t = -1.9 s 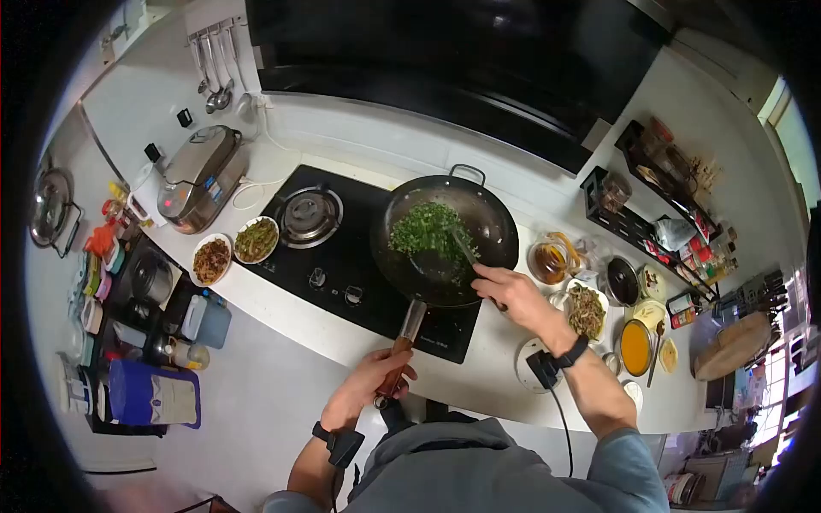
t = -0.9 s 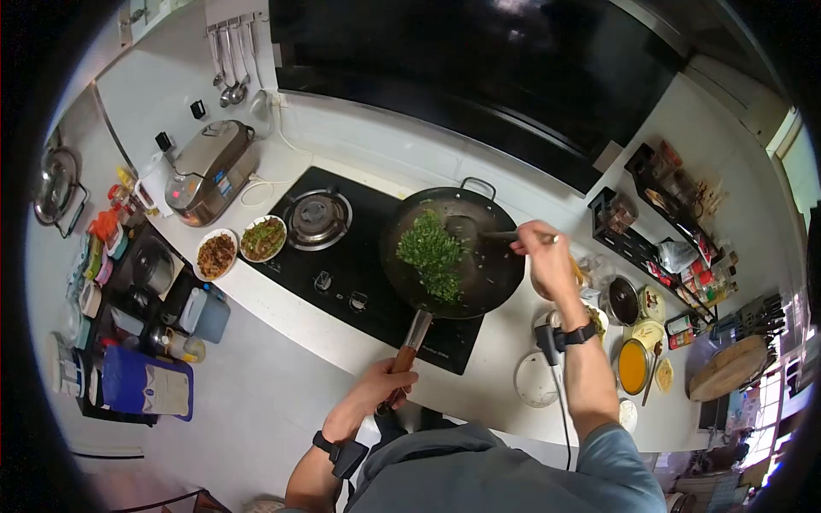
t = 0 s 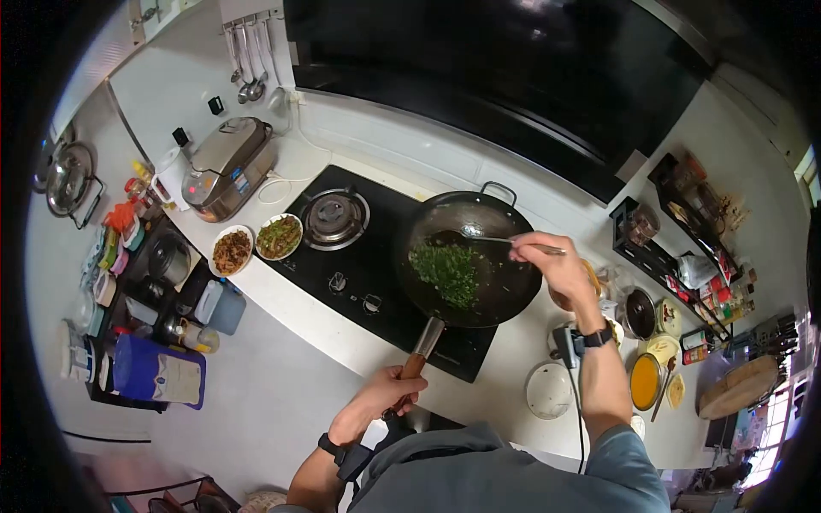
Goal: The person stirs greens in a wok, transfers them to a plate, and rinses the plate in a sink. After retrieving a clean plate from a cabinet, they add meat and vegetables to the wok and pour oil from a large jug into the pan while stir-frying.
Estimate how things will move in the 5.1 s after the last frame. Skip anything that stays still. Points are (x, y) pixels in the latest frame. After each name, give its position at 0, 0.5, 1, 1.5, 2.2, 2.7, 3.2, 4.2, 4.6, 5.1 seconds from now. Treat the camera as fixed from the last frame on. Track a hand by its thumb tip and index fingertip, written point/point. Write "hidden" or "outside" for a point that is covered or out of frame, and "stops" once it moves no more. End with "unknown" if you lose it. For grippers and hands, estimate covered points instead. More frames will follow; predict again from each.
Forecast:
long metal ladle: (485, 240) (493, 297) (479, 264) (476, 246) (534, 256) (470, 245) (501, 228) (498, 244) (480, 280) (476, 268)
right hand: (519, 240)/(511, 242) (520, 318)/(515, 310) (504, 313)/(492, 298) (486, 283)/(482, 272) (558, 245)/(556, 249) (497, 265)/(493, 257) (510, 263)/(509, 254) (529, 243)/(523, 245) (511, 295)/(505, 287) (496, 306)/(494, 295)

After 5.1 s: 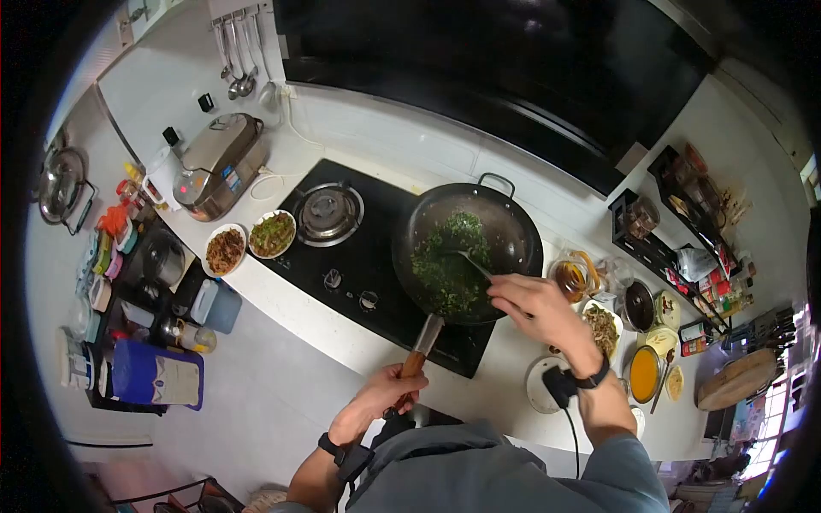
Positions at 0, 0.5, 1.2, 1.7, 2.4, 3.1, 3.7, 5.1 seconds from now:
long metal ladle: (475, 264) (484, 238) (465, 266) (495, 279) (481, 301) (486, 328) stops
round white plate: (544, 385) (544, 385) (544, 385) (544, 385) (544, 385) (544, 385) (539, 394) (513, 383)
left hand: (427, 381)/(422, 380) (426, 379)/(422, 379) (425, 379)/(420, 381) (425, 381)/(419, 383) (422, 372)/(417, 377) (485, 424)/(484, 426) (530, 412)/(529, 420) (448, 401)/(463, 415)
right hand: (497, 303)/(494, 293) (501, 283)/(491, 268) (491, 302)/(486, 291) (515, 328)/(508, 315) (495, 362)/(484, 340) (548, 461)/(547, 459) (613, 428)/(611, 426) (520, 379)/(521, 353)

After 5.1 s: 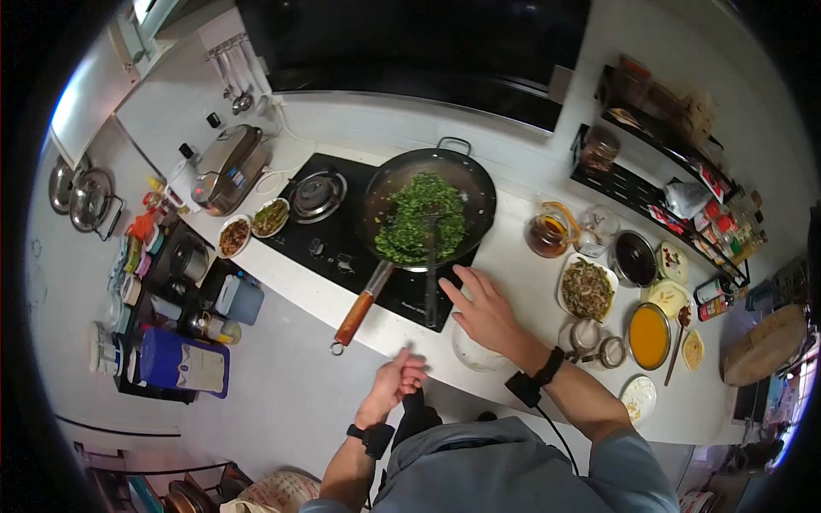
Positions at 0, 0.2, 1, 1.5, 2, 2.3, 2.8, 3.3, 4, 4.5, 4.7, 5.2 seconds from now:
black wok with wooden handle: (428, 208) (428, 208) (428, 208) (428, 208) (419, 201) (412, 198) (407, 204) (403, 226) (467, 292) (436, 307) (416, 312) (376, 316)
long metal ladle: (431, 267) (429, 260) (427, 245) (433, 246) (430, 212) (419, 200) (439, 202) (440, 209) (496, 304) (524, 318) (529, 326) (543, 348)
left hand: (405, 349)/(423, 367) (353, 342)/(368, 352) (350, 256)/(346, 271) (359, 256)/(357, 279) (366, 296)/(378, 307) (366, 303)/(379, 308) (374, 324)/(367, 320) (380, 362)/(373, 358) (469, 436)/(459, 432) (452, 446)/(439, 443) (434, 448)/(422, 443) (398, 445)/(387, 441)
right hand: (458, 315)/(448, 282) (425, 305)/(417, 286) (413, 297)/(416, 279) (418, 296)/(424, 282) (428, 253)/(420, 236) (416, 234)/(413, 224) (454, 175)/(451, 186) (447, 197)/(448, 201) (554, 288)/(546, 288) (584, 315)/(577, 314) (593, 326)/(585, 325) (599, 362)/(589, 361)

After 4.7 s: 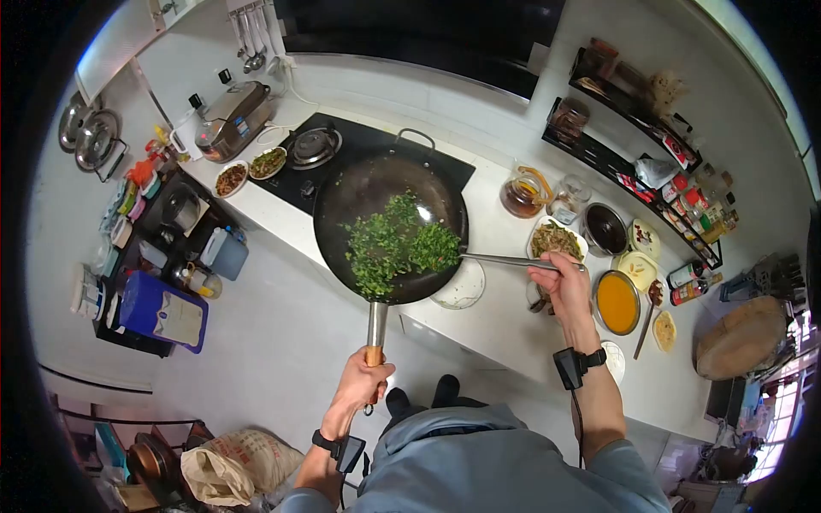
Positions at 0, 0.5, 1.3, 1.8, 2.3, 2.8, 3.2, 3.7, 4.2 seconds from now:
black wok with wooden handle: (390, 224) (351, 227) (363, 228) (367, 235) (404, 227) (414, 232) (415, 233) (405, 234) (397, 229)
long metal ladle: (495, 259) (506, 284) (477, 314) (482, 282) (449, 261) (468, 247) (472, 251) (468, 237) (431, 213)
left hand: (394, 366)/(383, 361) (359, 362)/(350, 359) (363, 363)/(353, 359) (365, 366)/(356, 363) (411, 373)/(401, 371) (427, 377)/(414, 375) (423, 379)/(411, 378) (415, 380)/(404, 378) (414, 380)/(401, 378)
right hand: (554, 254)/(547, 254) (560, 293)/(551, 293) (487, 372)/(480, 358) (498, 350)/(494, 340) (474, 285)/(468, 279) (514, 248)/(503, 253) (504, 262)/(497, 260) (507, 247)/(498, 248) (494, 217)/(477, 221)

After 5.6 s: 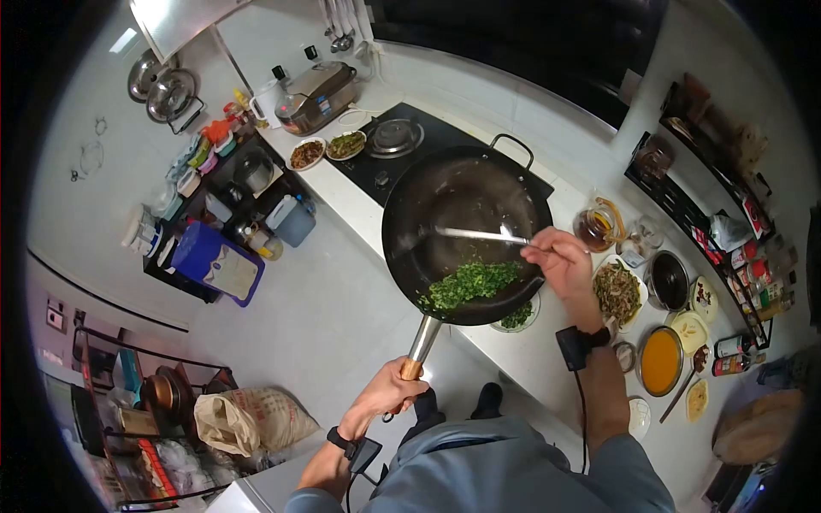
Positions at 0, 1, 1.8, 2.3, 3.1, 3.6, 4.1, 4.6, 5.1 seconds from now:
black wok with wooden handle: (467, 236) (474, 235) (480, 233) (483, 234) (493, 231) stops
long metal ladle: (478, 235) (521, 262) (550, 286) (552, 310) (555, 302) (555, 303) (564, 293) (563, 284) (575, 268)
left hand: (428, 387)/(419, 378) (435, 384)/(425, 378) (427, 377)/(415, 372) (428, 374)/(415, 369) (431, 366)/(418, 361) (432, 363)/(420, 360) (439, 364)/(427, 358) (446, 367)/(433, 364) (443, 372)/(430, 366)
right hand: (556, 243)/(543, 241) (577, 271)/(567, 279) (585, 311)/(573, 311) (583, 346)/(574, 344) (562, 337)/(562, 331) (582, 336)/(571, 331) (608, 321)/(595, 320) (612, 307)/(602, 306) (594, 288)/(582, 282)

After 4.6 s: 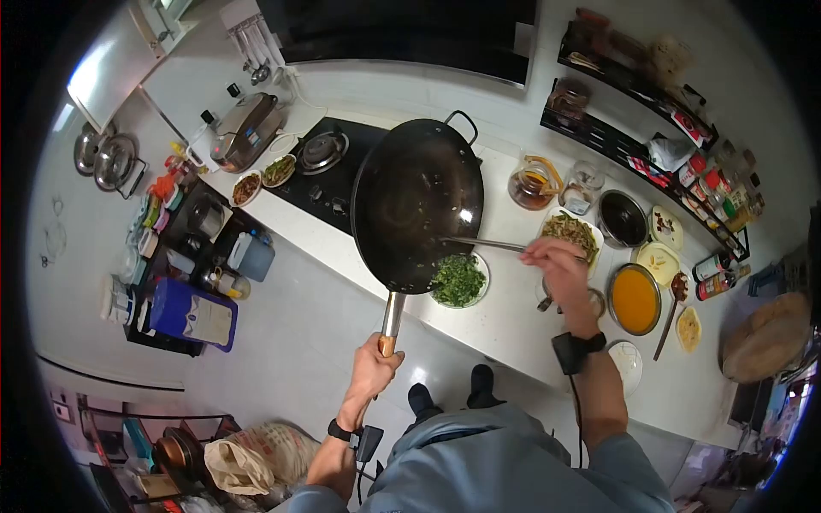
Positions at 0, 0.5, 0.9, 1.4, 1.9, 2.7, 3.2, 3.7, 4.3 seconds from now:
long metal ladle: (490, 244) (493, 223) (471, 230) (484, 260) (486, 259) (478, 254) (492, 263) (491, 252) (491, 260)
right hand: (549, 253)/(537, 254) (520, 238)/(505, 236) (495, 248)/(485, 242) (510, 277)/(503, 277) (528, 274)/(513, 276) (524, 265)/(509, 268) (553, 266)/(539, 270) (541, 264)/(527, 269) (532, 271)/(519, 275)

